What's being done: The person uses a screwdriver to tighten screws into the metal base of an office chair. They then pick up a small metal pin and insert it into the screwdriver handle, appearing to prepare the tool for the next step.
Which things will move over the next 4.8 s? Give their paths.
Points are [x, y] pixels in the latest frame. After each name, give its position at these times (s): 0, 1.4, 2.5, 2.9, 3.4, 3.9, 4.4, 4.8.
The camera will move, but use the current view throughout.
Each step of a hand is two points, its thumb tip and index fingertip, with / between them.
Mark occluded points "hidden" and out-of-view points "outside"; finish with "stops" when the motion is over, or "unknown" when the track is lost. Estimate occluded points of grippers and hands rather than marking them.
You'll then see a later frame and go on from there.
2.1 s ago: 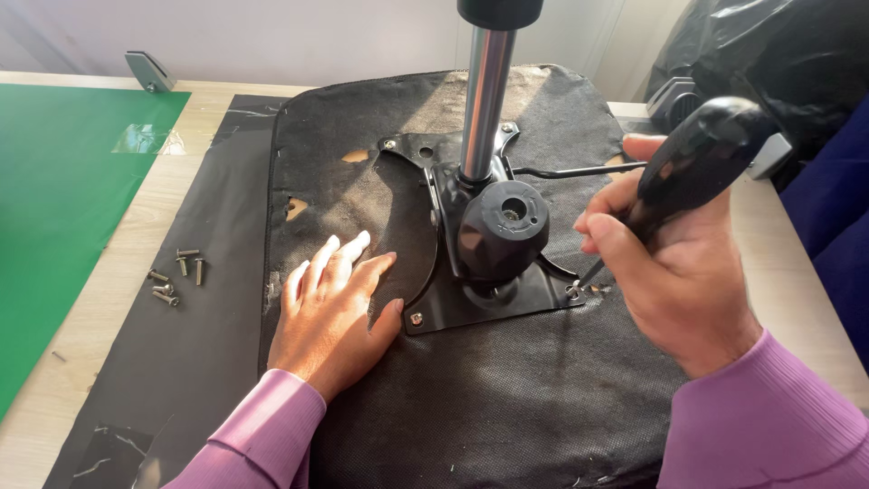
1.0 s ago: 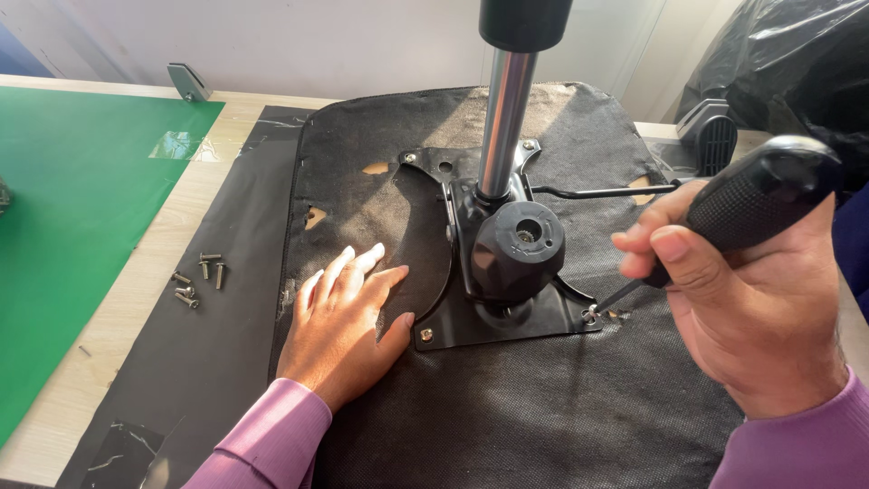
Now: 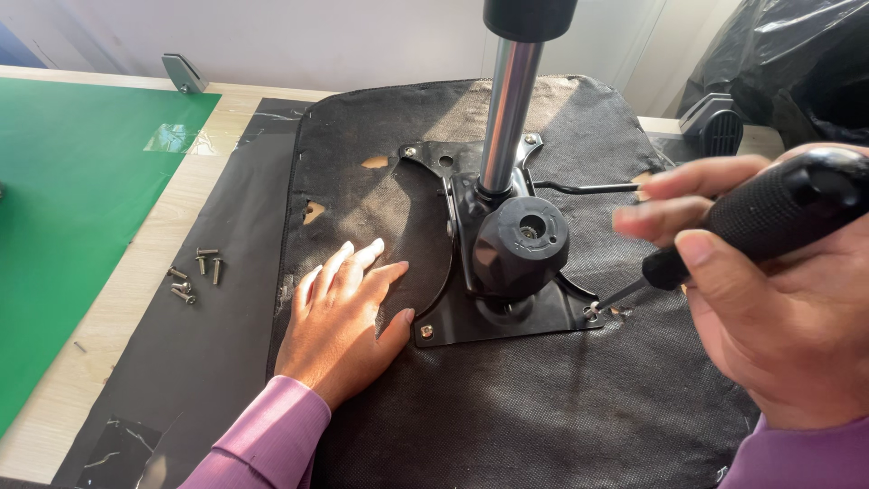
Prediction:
right hand: [688, 240]/[711, 201] [829, 225]/[735, 157] [813, 236]/[742, 181] [795, 233]/[745, 170] [801, 227]/[745, 167] [828, 222]/[754, 164] [829, 226]/[750, 174] [735, 215]/[721, 199]

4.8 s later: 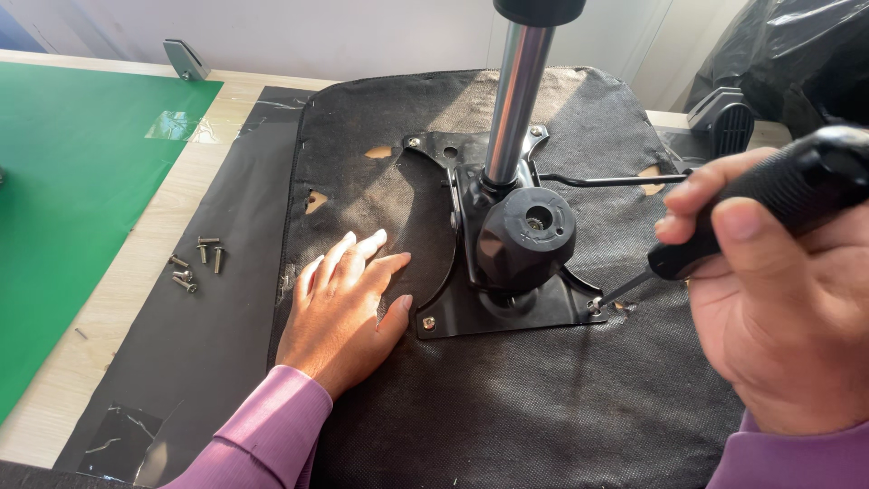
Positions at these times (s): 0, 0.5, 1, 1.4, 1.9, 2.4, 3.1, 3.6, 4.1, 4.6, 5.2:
black-handled screwdriver: [750, 206] [745, 201] [740, 216] [736, 220] [746, 216] [743, 209] [738, 214] [744, 213] [730, 216] [726, 227] [748, 230]
right hand: [743, 207]/[729, 191] [783, 210]/[784, 144] [821, 228]/[762, 153] [758, 236]/[767, 188] [775, 230]/[781, 172] [794, 236]/[768, 189] [812, 219]/[757, 172] [755, 215]/[745, 192] [730, 231]/[737, 187] [695, 255]/[743, 203] [725, 247]/[755, 187]

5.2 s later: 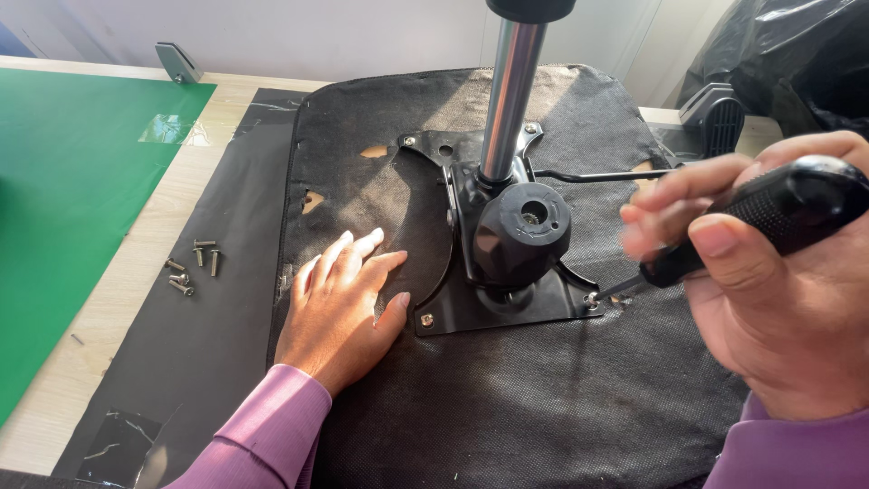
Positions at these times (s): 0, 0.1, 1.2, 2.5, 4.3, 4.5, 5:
right hand: [718, 237]/[746, 178] [738, 231]/[741, 168] [739, 243]/[757, 197] [737, 237]/[756, 187] [727, 232]/[745, 181] [795, 229]/[751, 168] [787, 234]/[760, 176]

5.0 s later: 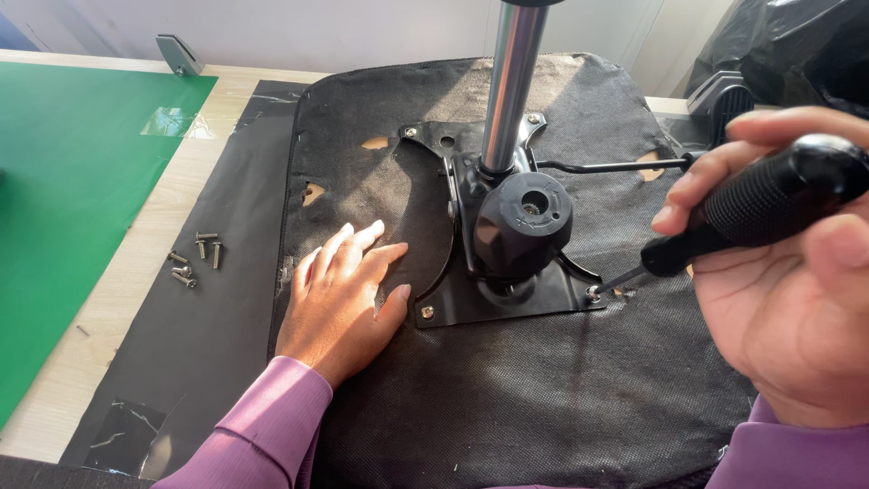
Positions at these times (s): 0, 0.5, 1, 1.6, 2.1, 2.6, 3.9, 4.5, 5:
right hand: [791, 222]/[766, 163] [793, 220]/[774, 157] [757, 208]/[767, 162] [810, 224]/[749, 172] [785, 230]/[755, 172] [746, 226]/[754, 176] [732, 212]/[768, 164] [752, 218]/[773, 165] [762, 218]/[774, 172]

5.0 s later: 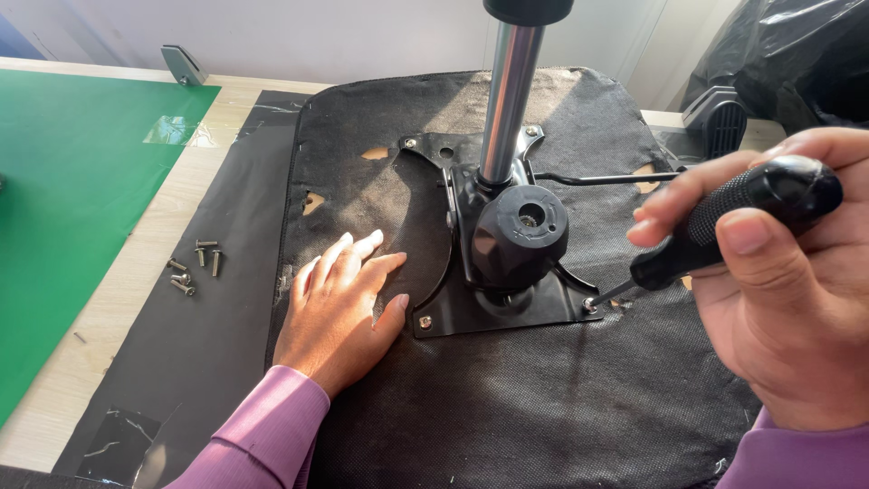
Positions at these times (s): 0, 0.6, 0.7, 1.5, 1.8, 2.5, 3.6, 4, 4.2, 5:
right hand: [749, 229]/[760, 184] [731, 237]/[742, 185] [775, 239]/[740, 182] [785, 229]/[746, 194] [782, 239]/[754, 178] [804, 243]/[747, 181] [784, 228]/[754, 179] [751, 221]/[744, 193] [832, 224]/[751, 176] [771, 225]/[756, 189]

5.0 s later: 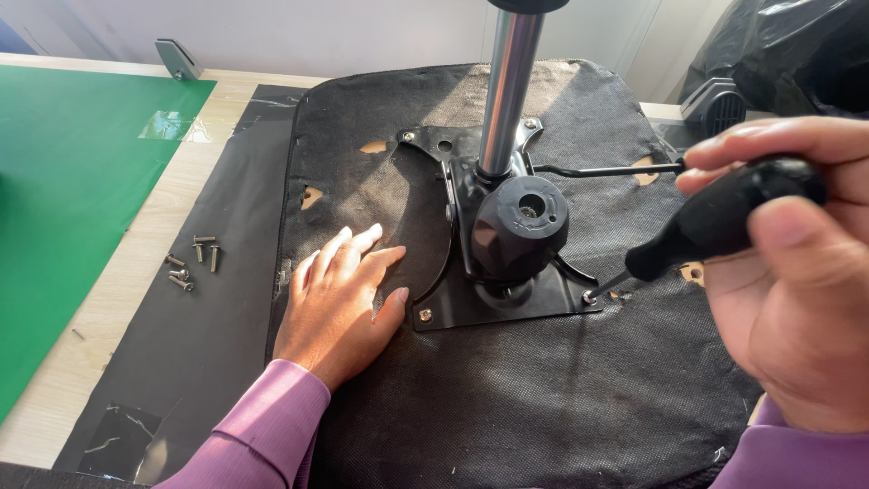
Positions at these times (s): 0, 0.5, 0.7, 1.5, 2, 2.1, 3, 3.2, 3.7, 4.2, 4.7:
black-handled screwdriver: [713, 221] [721, 224] [703, 229] [709, 226] [709, 226] [721, 224] [708, 207] [710, 223] [690, 223] [687, 219] [708, 224]
right hand: [772, 214]/[757, 179] [822, 214]/[739, 166] [736, 224]/[735, 189] [728, 228]/[748, 168] [719, 219]/[733, 188] [755, 222]/[748, 175] [777, 196]/[746, 151] [711, 209]/[762, 169] [723, 212]/[725, 179] [723, 205]/[728, 163] [820, 208]/[732, 181]

